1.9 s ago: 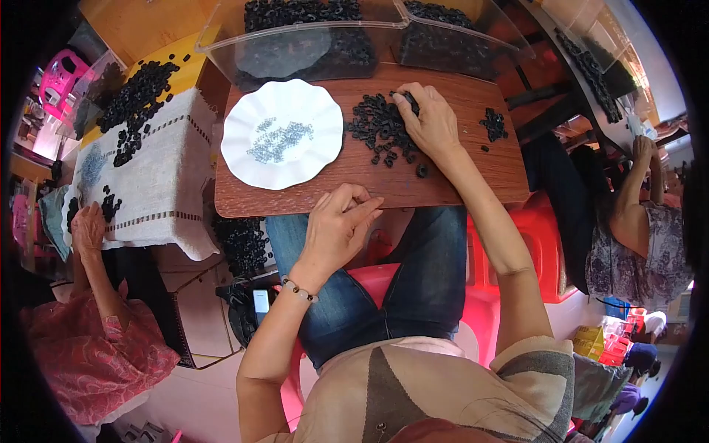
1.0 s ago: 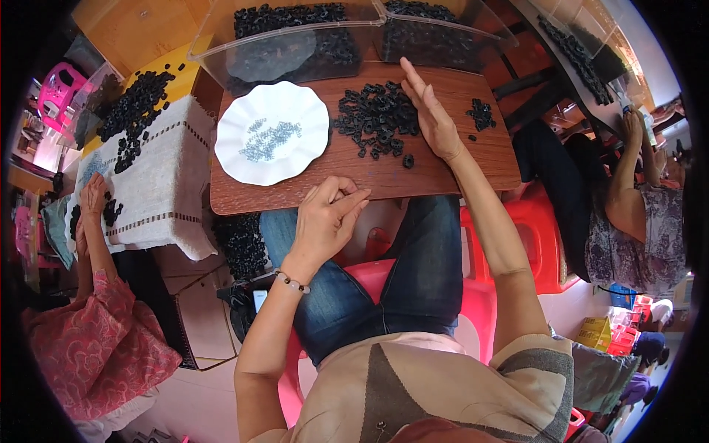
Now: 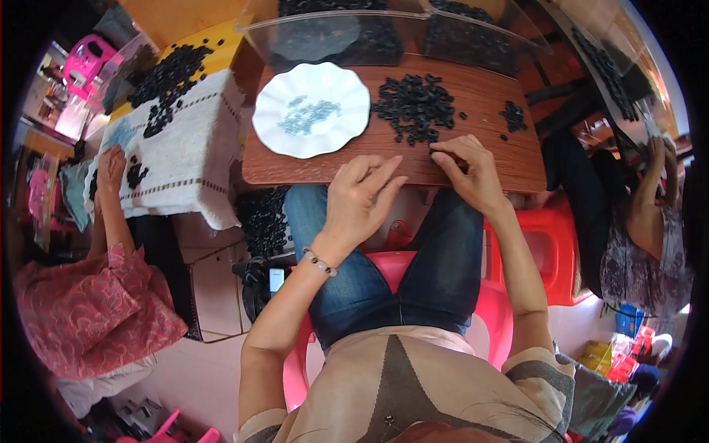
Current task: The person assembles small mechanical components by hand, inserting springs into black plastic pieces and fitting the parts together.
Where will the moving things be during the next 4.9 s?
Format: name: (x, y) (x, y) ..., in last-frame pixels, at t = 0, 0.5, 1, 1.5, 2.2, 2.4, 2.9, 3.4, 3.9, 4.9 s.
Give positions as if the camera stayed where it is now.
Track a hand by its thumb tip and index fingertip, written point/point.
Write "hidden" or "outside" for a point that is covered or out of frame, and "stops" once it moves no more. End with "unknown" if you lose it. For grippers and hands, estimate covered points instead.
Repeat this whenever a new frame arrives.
black plastic ring piece: (434, 152) (386, 165) (370, 161) (371, 157) (358, 143) (372, 156) (387, 179) (392, 184) (394, 175) (397, 171)
small metal spring: hidden hidden hidden hidden (365, 131) (382, 153) hidden hidden hidden hidden
left hand: (396, 184)/(399, 159) (386, 178)/(381, 150) (376, 165)/(372, 146) (371, 162)/(369, 145) (361, 152)/(358, 133) (374, 163)/(373, 141) (389, 184)/(396, 166) (396, 191)/(403, 174) (400, 185)/(397, 164) (401, 183)/(400, 161)
right hand: (437, 157)/(437, 146) (388, 156)/(385, 154) (342, 112)/(355, 106) (336, 107)/(347, 105) (376, 126)/(367, 131) (391, 147)/(382, 151) (398, 178)/(408, 172) (400, 179)/(403, 170) (463, 122)/(462, 118) (438, 148)/(436, 135)

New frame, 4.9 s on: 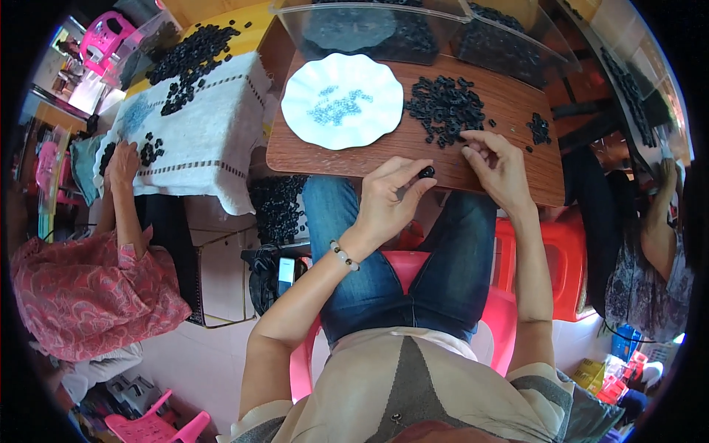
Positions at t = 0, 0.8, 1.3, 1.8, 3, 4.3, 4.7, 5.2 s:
black plastic ring piece: (427, 172) (430, 172) (436, 185) (439, 194) (440, 191) (430, 190) stops
small black plastic insert: (465, 142) (450, 178) (444, 184) hidden (446, 191) hidden hidden (438, 189)
left hand: (429, 184)/(430, 162) (427, 184)/(433, 161) (424, 193)/(440, 173) (415, 202)/(441, 182) (434, 201)/(448, 175) (420, 194)/(435, 180) (428, 195)/(438, 181) (423, 190)/(436, 177)
right hand: (467, 152)/(466, 139) (458, 182)/(455, 171) (451, 188)/(452, 181) (451, 197)/(456, 191) (451, 196)/(449, 188) (439, 195)/(440, 195) stops

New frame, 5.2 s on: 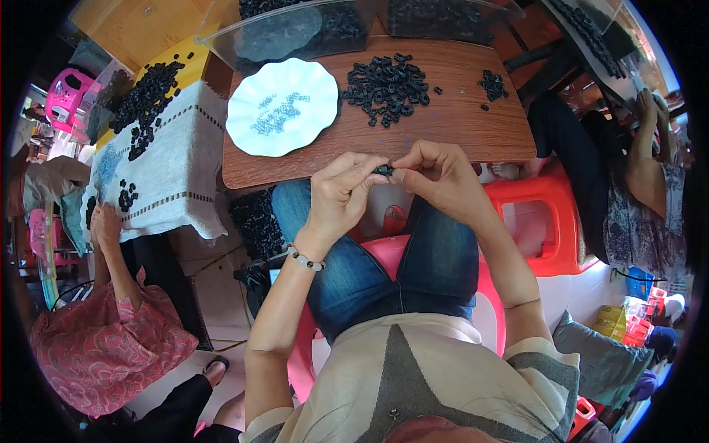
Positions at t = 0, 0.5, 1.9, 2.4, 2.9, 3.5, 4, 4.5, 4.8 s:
black plastic ring piece: (383, 169) (385, 175) (383, 167) (386, 165) (378, 162) (380, 156) (376, 155) (377, 159) (383, 163)
small black plastic insert: (390, 171) hidden (391, 168) (394, 165) (395, 158) hidden hidden (392, 156) (395, 157)
left hand: (375, 175)/(385, 159) (382, 181)/(389, 165) (384, 175)/(385, 157) (387, 173)/(387, 155) (386, 172)/(385, 151) (388, 163)/(383, 145) (383, 161)/(379, 144) (379, 168)/(379, 143) (389, 174)/(387, 150)
right hand: (396, 176)/(397, 173) (396, 181)/(397, 179) (397, 171)/(395, 163) (399, 174)/(390, 155) (407, 159)/(397, 148) (401, 159)/(396, 149) (400, 153)/(395, 145) (400, 157)/(396, 148) (403, 159)/(399, 152)

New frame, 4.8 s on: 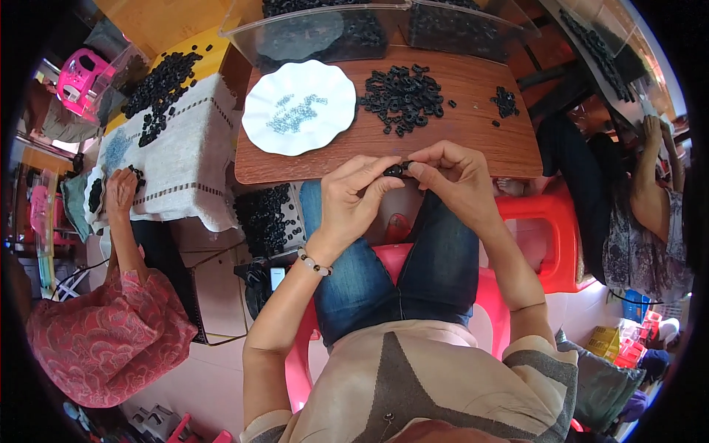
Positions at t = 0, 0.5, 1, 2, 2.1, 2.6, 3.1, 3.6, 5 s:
black plastic ring piece: (393, 171) (395, 177) (399, 183) (413, 193) (412, 194) (414, 198) (401, 183) (391, 174) hidden
small black plastic insert: (405, 166) (404, 178) (406, 181) (419, 192) (419, 193) (420, 199) (408, 178) (396, 165) hidden
left hand: (398, 181)/(398, 158) (394, 186)/(398, 163) (394, 191)/(403, 171) (404, 202)/(415, 182) (403, 202)/(417, 182) (396, 204)/(417, 185) (397, 199)/(400, 173) (397, 193)/(385, 167) (387, 176)/(385, 170)
right hand: (413, 168)/(410, 161) (411, 183)/(410, 179) (413, 188)/(413, 185) (424, 191)/(407, 177) (428, 191)/(400, 178) (432, 197)/(393, 187) (427, 175)/(395, 179) (412, 168)/(400, 174) (428, 101)/(432, 96)

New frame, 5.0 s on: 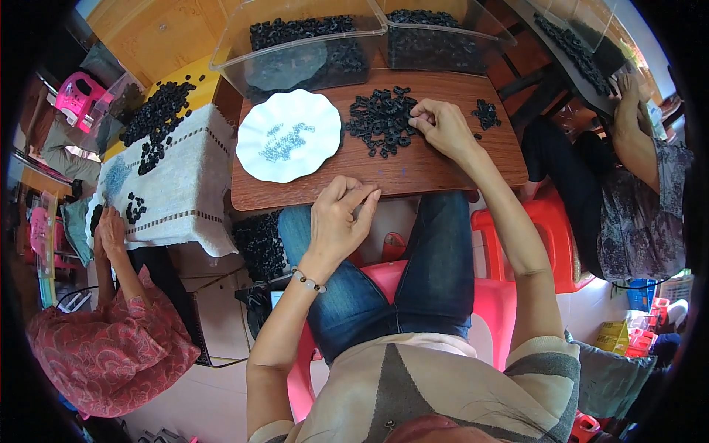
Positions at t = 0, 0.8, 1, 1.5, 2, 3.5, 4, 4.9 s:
black plastic ring piece: (413, 128) (375, 178) (363, 175) hidden hidden (333, 165) (339, 164) (341, 165)
left hand: (375, 196)/(372, 190) (375, 186)/(371, 164) (366, 182)/(363, 162) (338, 169)/(341, 154) (335, 168)/(338, 154) (343, 168)/(339, 153) (348, 171)/(342, 153) (348, 170)/(344, 156)
right hand: (412, 121)/(416, 115) (386, 172)/(376, 170) (374, 173)/(368, 172) (311, 141)/(312, 129) (307, 124)/(308, 119) (306, 126)/(311, 123) (306, 134)/(309, 128) (307, 143)/(305, 139)

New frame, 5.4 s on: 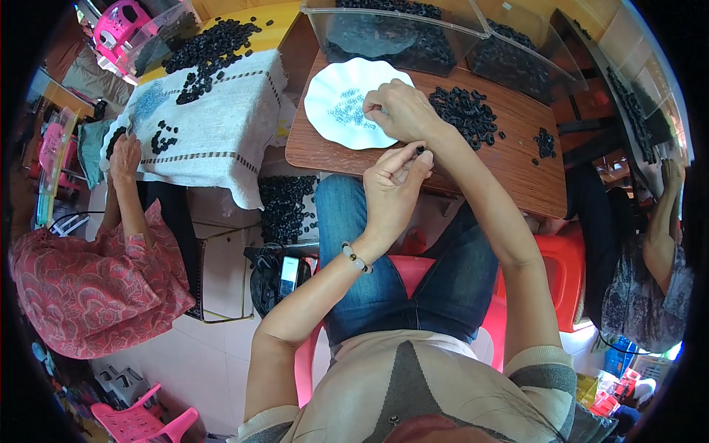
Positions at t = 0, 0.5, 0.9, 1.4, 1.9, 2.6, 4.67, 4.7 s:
black plastic ring piece: (420, 150) (425, 155) (421, 152) (389, 138) (357, 127) (354, 125) (437, 181) (435, 180)
left hand: (427, 158)/(425, 142) (433, 162)/(430, 148) (429, 159)/(427, 144) (357, 114)/(357, 106) (367, 125)/(366, 124) (364, 125)/(362, 121) (434, 189)/(441, 169) (433, 188)/(439, 168)
right hand: (374, 114)/(373, 112) (379, 124)/(380, 120) (381, 112)/(383, 109) (386, 113)/(383, 119) (379, 121)/(380, 125) (371, 115)/(377, 121) (467, 167)/(468, 164) (476, 160)/(476, 157)

